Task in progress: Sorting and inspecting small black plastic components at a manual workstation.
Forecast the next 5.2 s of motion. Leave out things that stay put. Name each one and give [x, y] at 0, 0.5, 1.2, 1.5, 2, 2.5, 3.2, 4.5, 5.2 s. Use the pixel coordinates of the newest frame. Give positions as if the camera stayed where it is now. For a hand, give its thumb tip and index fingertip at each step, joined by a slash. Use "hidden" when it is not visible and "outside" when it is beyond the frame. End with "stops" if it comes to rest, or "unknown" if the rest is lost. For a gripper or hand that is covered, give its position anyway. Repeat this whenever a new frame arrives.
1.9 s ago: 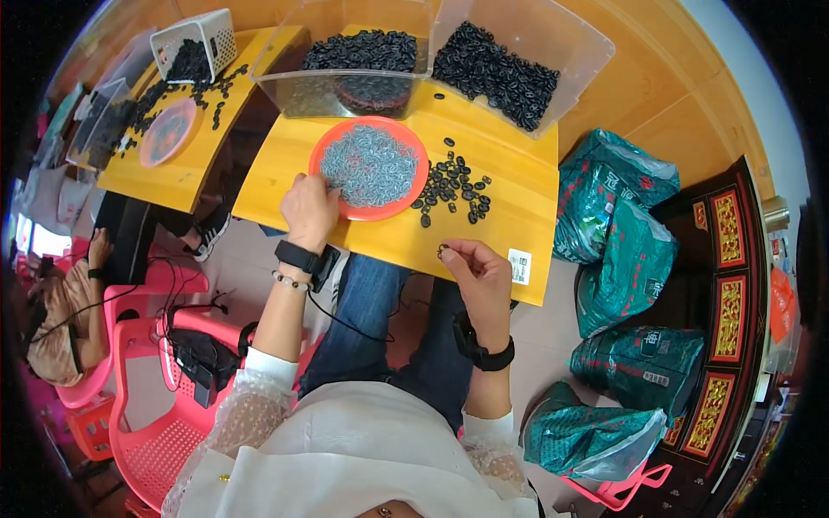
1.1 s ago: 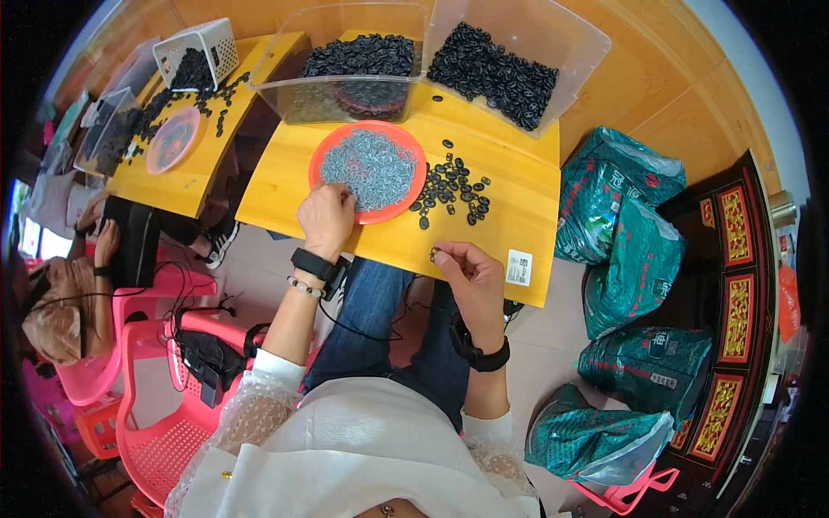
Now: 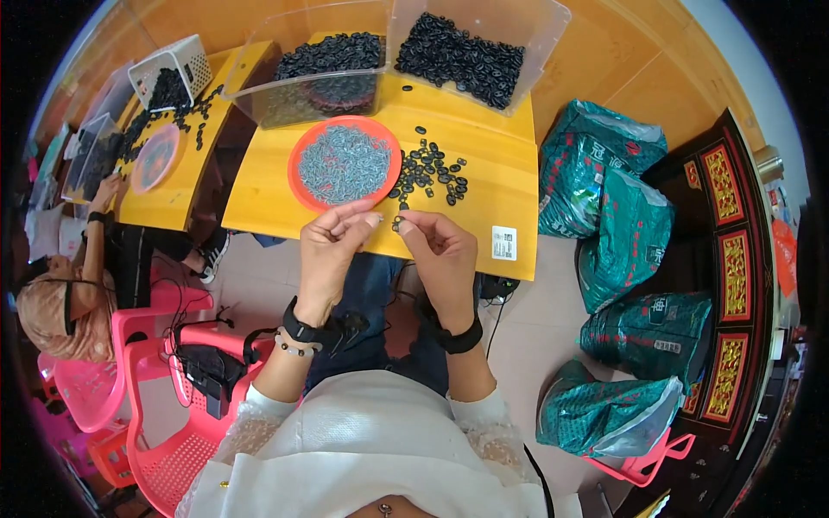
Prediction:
small black plastic component: [398, 224] [396, 245] hidden hidden hidden [371, 234] hidden hidden [399, 248]
tiny metal spring: [382, 218] [390, 231] [384, 220] [358, 187] hidden hidden hidden hidden [385, 258]
left hand: [372, 220]/[371, 204] [380, 239]/[370, 207] [377, 224]/[369, 196] [345, 188]/[344, 173] [329, 204]/[327, 189] [368, 233]/[364, 211] [389, 239]/[400, 241] [399, 243]/[400, 242] [377, 250]/[381, 253]
right hand: [404, 228]/[402, 217] [407, 243]/[398, 234] [390, 217]/[385, 217] [364, 186]/[365, 190] [366, 166]/[368, 168] [377, 231]/[380, 225] [401, 244]/[403, 239] [412, 249]/[412, 239] [406, 254]/[405, 258]

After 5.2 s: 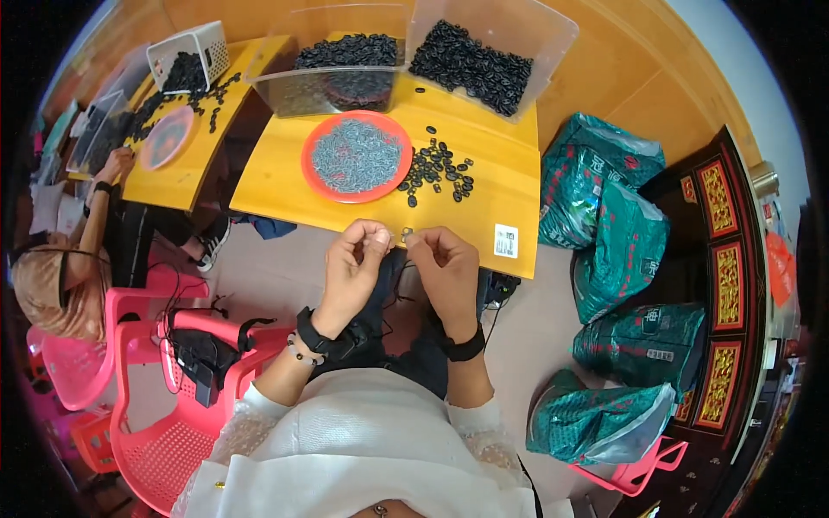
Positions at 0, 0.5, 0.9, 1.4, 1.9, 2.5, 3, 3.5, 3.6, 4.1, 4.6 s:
left hand: [386, 235]/[388, 239] [389, 241]/[388, 244] [391, 247]/[387, 250] [384, 238]/[392, 249] [383, 241]/[392, 243] [389, 243]/[396, 245] [391, 240]/[395, 240] [402, 252]/[409, 245] [404, 254]/[409, 243] [398, 250]/[399, 238] [403, 252]/[397, 233]

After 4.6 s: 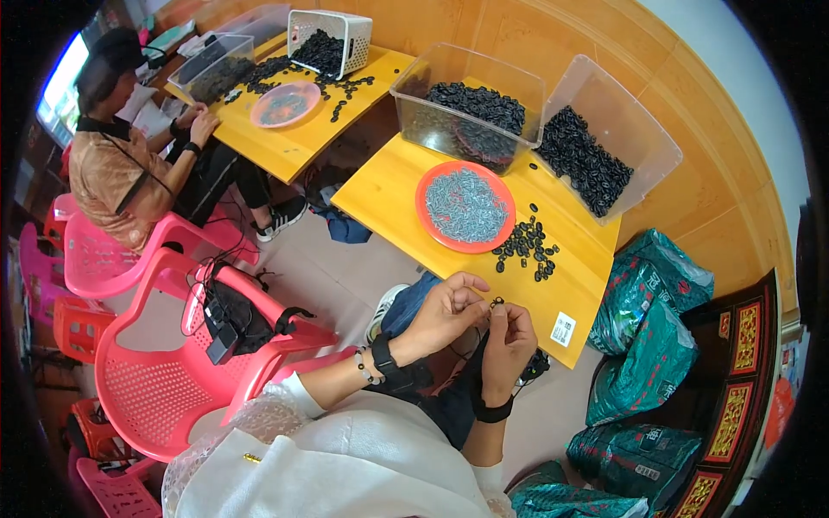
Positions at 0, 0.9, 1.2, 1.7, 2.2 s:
left hand: [487, 310]/[487, 291] [483, 309]/[490, 306] [479, 301]/[481, 303] [473, 299]/[470, 300] [470, 301]/[466, 301]

